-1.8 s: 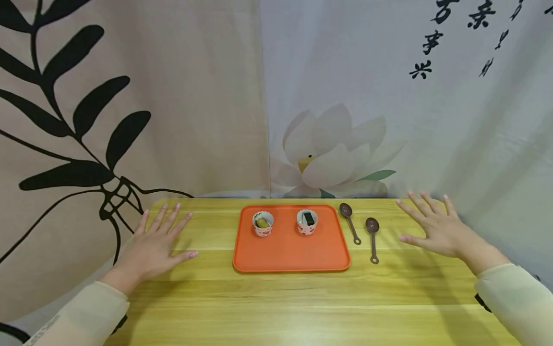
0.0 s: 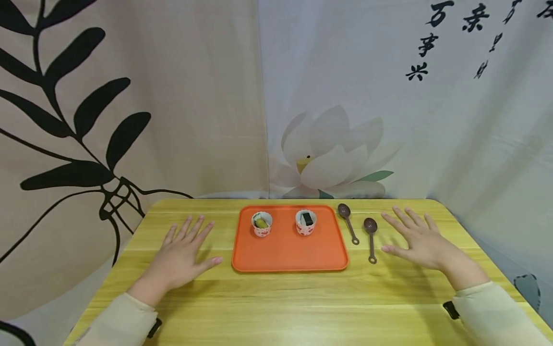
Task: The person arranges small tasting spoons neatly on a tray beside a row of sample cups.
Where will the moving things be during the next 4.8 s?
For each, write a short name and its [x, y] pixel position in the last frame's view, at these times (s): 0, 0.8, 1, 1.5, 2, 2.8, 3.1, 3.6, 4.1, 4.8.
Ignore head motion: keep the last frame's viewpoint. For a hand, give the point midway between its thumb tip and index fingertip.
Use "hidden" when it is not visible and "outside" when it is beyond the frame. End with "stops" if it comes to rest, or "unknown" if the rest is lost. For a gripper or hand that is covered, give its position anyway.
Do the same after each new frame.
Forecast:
right hand: [377, 229] [361, 233] [356, 233] [348, 234] [340, 237] [331, 241] unknown

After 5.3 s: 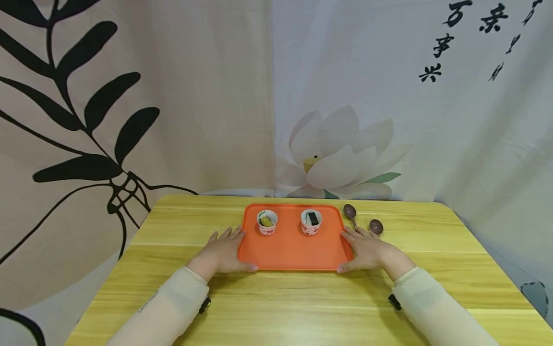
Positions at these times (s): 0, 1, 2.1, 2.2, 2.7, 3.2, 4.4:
right hand: [334, 250] [335, 252] [345, 241] [347, 240] [354, 238] [362, 236] [374, 238]

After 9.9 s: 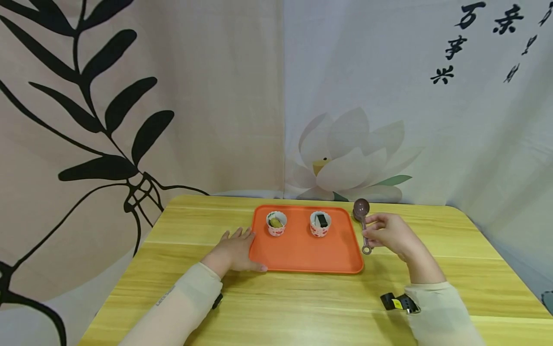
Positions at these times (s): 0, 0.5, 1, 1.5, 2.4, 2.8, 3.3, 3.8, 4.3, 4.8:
brown plastic spoon: [364, 226] [354, 226] [345, 225] [335, 225] [318, 228] [311, 230] [305, 233] [300, 236] [297, 239] [296, 239]
right hand: [357, 229] [348, 230] [338, 228] [329, 226] [313, 229] [306, 232] [299, 234] [294, 238] [291, 242] [291, 242]

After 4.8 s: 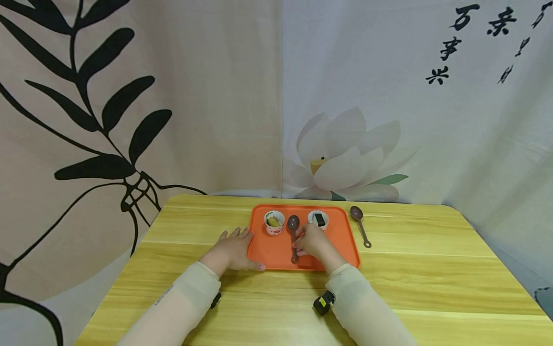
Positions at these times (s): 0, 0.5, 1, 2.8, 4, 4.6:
right hand: [289, 242] [288, 242] [288, 241] [293, 239] [310, 234] [322, 232]

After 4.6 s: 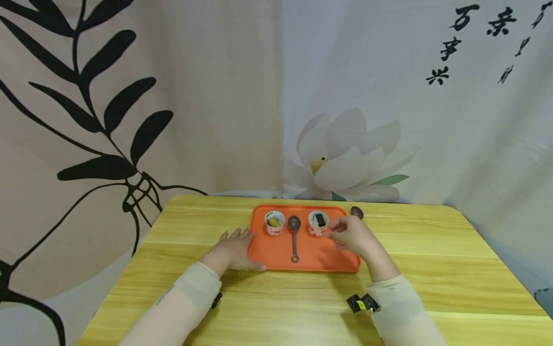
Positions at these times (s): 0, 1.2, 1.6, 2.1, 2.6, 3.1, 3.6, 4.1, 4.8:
brown plastic spoon: [359, 214] [359, 214] [359, 214] [359, 214] [359, 214] [359, 214] [359, 214] [364, 226] [363, 226]
right hand: [322, 232] [343, 221] [347, 219] [353, 216] [355, 216] [356, 219] [358, 223] stops

